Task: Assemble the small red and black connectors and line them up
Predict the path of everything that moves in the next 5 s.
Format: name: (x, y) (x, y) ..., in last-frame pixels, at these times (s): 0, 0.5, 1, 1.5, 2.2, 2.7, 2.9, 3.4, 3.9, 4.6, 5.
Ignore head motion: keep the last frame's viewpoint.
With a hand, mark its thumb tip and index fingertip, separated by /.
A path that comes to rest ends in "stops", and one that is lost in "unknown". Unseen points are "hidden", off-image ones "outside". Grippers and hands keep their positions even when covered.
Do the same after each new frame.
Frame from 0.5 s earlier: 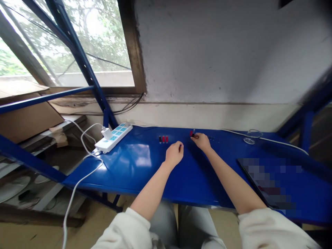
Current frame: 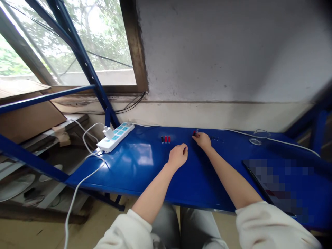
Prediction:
small red connector: (169, 139) (169, 139) (169, 139) (169, 139) (185, 142) (183, 142) (183, 142) (183, 142) (193, 137) stops
left hand: (186, 149)/(188, 150) (187, 149)/(189, 150) (178, 146)/(175, 136) (172, 142)/(171, 137) (181, 138)/(182, 142) (180, 138)/(180, 141) (185, 142)/(183, 143) (186, 144)/(184, 144) (193, 141)/(193, 141) (195, 140)/(193, 140) (185, 143)/(181, 134)
right hand: (194, 137)/(195, 139) (196, 139)/(196, 138) (196, 138)/(197, 138) (192, 146)/(194, 149) (190, 140)/(188, 147) (187, 143)/(186, 142) (187, 146)/(186, 144) (200, 142)/(200, 141) (197, 141)/(198, 141) (197, 140)/(198, 141) (198, 142)/(200, 144)

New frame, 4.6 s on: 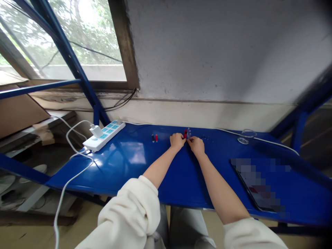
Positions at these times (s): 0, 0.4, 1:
left hand: (185, 139)/(184, 139) (175, 142)/(171, 134) (159, 141)/(160, 137)
right hand: (188, 140)/(189, 140) (189, 141)/(190, 143) (180, 141)/(181, 146)

